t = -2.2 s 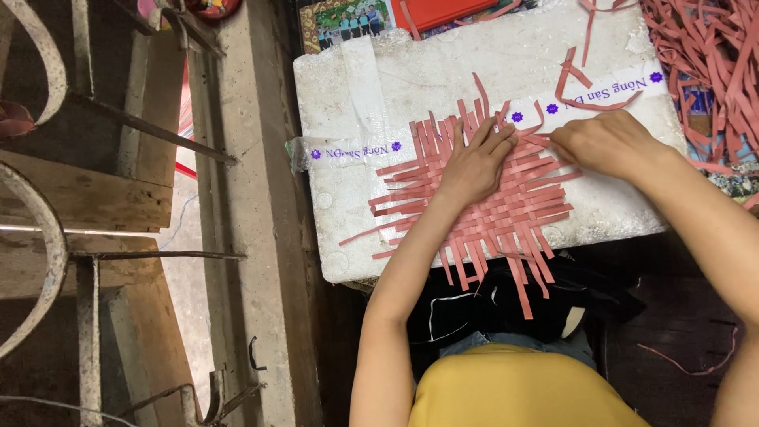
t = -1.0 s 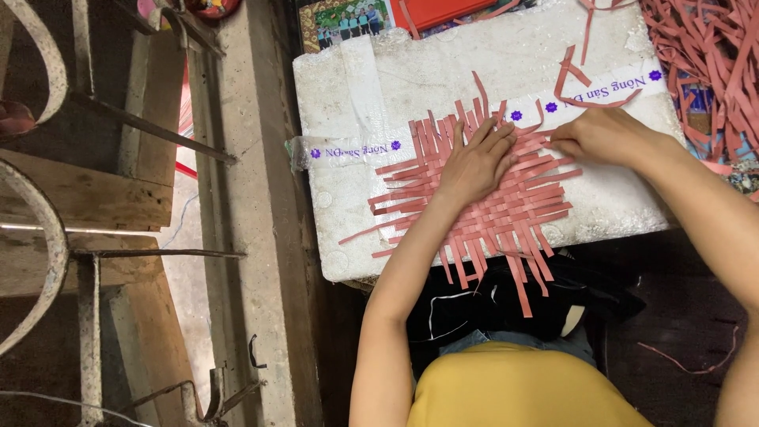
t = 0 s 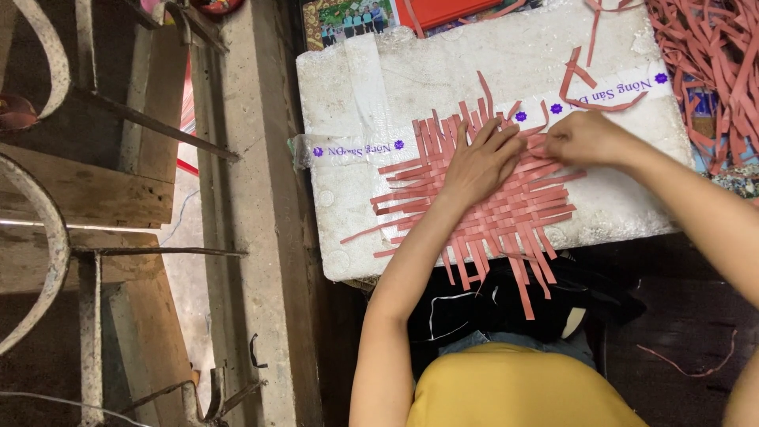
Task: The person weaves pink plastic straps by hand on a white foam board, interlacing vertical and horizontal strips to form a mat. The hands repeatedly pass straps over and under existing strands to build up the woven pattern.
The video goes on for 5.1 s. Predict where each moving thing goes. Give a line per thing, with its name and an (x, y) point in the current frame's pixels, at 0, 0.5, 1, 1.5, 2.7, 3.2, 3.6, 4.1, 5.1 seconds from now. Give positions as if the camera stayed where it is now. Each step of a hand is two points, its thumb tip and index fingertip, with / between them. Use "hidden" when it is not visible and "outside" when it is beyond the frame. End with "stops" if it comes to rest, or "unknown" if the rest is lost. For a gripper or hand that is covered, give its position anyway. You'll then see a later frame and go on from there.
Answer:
long pink plastic strap: (548, 145) (594, 198) (589, 220) (594, 202) (612, 150) (595, 155) (602, 161) (594, 158) (591, 155)
left hand: (522, 158)/(523, 141) (511, 155)/(525, 149) (526, 153)/(522, 149) (523, 162)/(533, 160) (527, 159)/(527, 149) stops
right hand: (541, 144)/(563, 160) (540, 164)/(535, 173) (536, 171)/(530, 174) (554, 184)/(543, 185) (553, 156)/(548, 160) (545, 159)/(545, 162) (544, 153)/(547, 153) (541, 155)/(548, 155) (547, 161)/(544, 157)

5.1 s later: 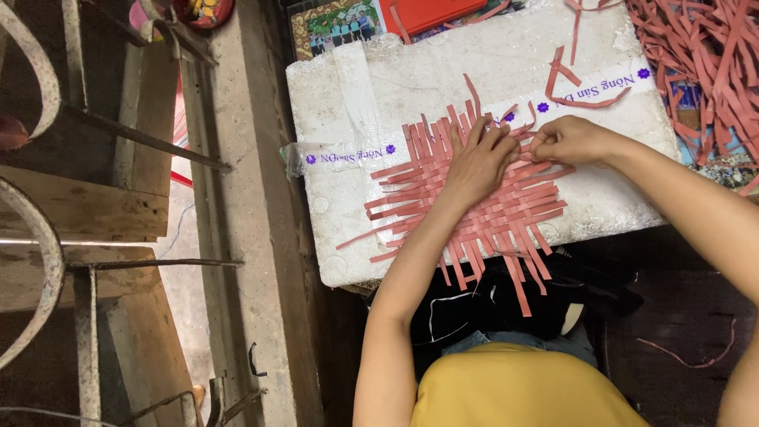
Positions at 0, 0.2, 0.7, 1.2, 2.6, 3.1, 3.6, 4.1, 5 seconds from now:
long pink plastic strap: (579, 151) (578, 152) (577, 154) (577, 155) (575, 149) (615, 131) (593, 112) (584, 123) (597, 111)
left hand: (519, 156)/(516, 149) (519, 155)/(515, 148) (517, 154)/(512, 147) (520, 154)/(514, 149) (523, 157)/(522, 150) (523, 159)/(518, 152) (524, 163)/(518, 154) (526, 169)/(519, 154) (523, 174)/(517, 158)
right hand: (536, 158)/(534, 154) (540, 166)/(534, 155) (534, 155)/(531, 147) (539, 150)/(534, 144) (543, 156)/(536, 153) (564, 168)/(559, 172) (572, 155)/(564, 165) (562, 149)/(542, 152) (547, 154)/(534, 159)

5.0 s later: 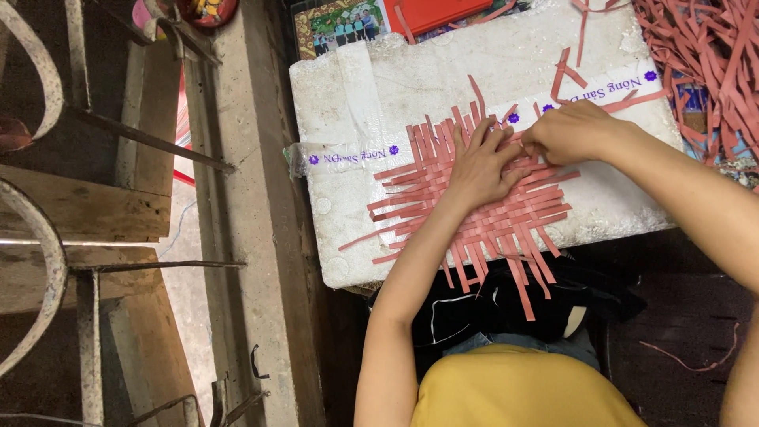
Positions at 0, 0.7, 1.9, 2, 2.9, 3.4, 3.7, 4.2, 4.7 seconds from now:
long pink plastic strap: (602, 110) (583, 187) (598, 139) (600, 144) (589, 165) (578, 179) (582, 181) (586, 176) (578, 163)
right hand: (551, 153)/(538, 158) (550, 188)/(530, 183) (581, 163)/(576, 154) (579, 168)/(579, 159) (574, 166)/(583, 165) (563, 183)/(596, 190) (577, 192)/(587, 195) (573, 181)/(574, 186) (566, 156)/(564, 166)

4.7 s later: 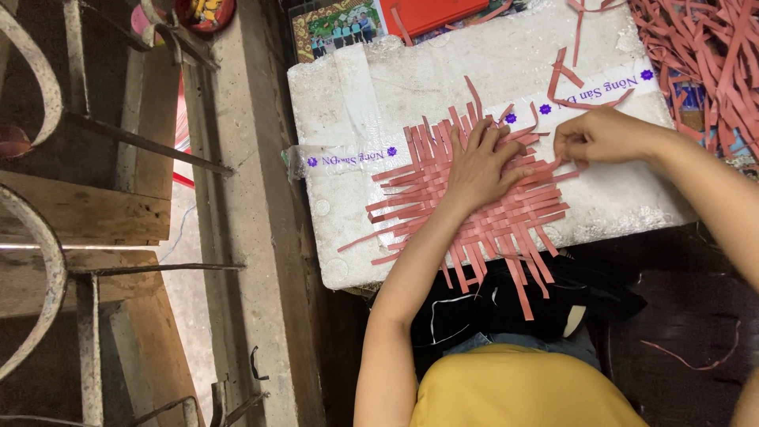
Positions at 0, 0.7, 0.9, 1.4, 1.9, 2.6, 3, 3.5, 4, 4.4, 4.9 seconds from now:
long pink plastic strap: (575, 160) (570, 181) (568, 196) (567, 203) (571, 206) (587, 197) (569, 218) (552, 227) (535, 233) (541, 232) (544, 232)
left hand: (532, 171)/(522, 149) (522, 159)/(519, 154) (530, 161)/(524, 148) (520, 161)/(519, 156) (533, 176)/(520, 150) (535, 171)/(525, 152) (538, 177)/(521, 159) (532, 177)/(521, 155) (530, 179)/(521, 157) (524, 171)/(516, 159) (524, 173)/(515, 159)
right hand: (563, 153)/(561, 163) (547, 173)/(537, 187) (536, 187)/(542, 199) (541, 213)/(541, 212) (560, 213)/(553, 216) (557, 205)/(552, 194) (536, 203)/(547, 213) (536, 204)/(532, 192) (526, 217)/(522, 200) (529, 230)/(540, 198) (533, 230)/(536, 207)

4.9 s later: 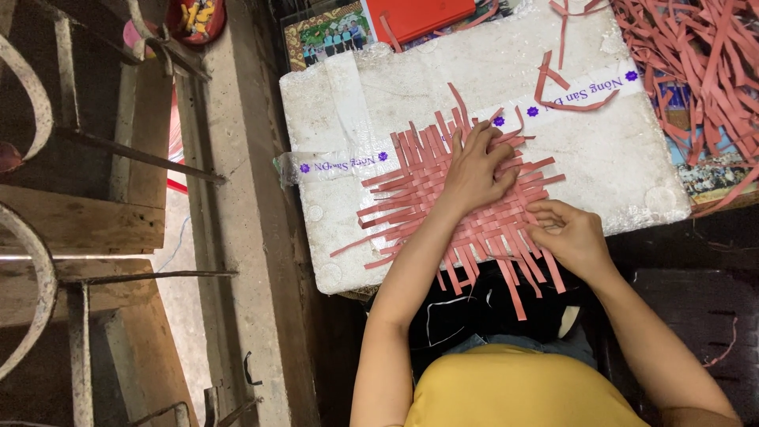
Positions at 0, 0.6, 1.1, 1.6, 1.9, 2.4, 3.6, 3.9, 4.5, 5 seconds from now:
long pink plastic strap: (538, 230) (535, 222) (537, 223) (536, 217) (535, 216) (534, 216) (535, 219) (529, 217) stops
left hand: (517, 172)/(508, 159) (503, 169)/(508, 159) (488, 156)/(505, 159) (494, 168)/(511, 177) (497, 169)/(509, 173) (505, 168)/(512, 179) (492, 169)/(508, 175) (489, 165)/(505, 171) stops
right hand: (528, 229)/(530, 206) (532, 224)/(524, 213) (523, 228)/(522, 213) (533, 232)/(530, 224) (532, 235)/(528, 221) stops

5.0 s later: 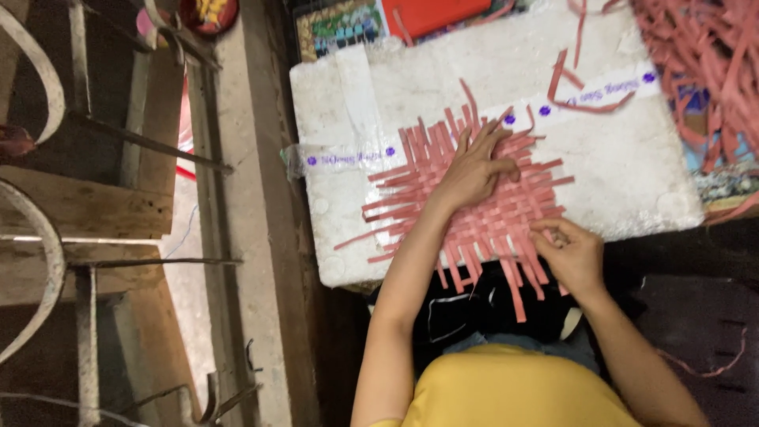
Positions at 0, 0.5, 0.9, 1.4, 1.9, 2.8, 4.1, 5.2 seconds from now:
left hand: (500, 166)/(515, 177) (503, 167)/(515, 180) (490, 164)/(508, 171) (493, 155)/(511, 149) (537, 235)/(528, 237) (531, 241)/(530, 236) (480, 164)/(481, 143) (481, 160)/(469, 135)
right hand: (534, 236)/(534, 224) (529, 236)/(530, 224) (525, 212)/(530, 186) (522, 213)/(519, 193) (527, 208)/(521, 196) (524, 208)/(525, 199) (516, 189)/(510, 179) (508, 162)/(502, 143)

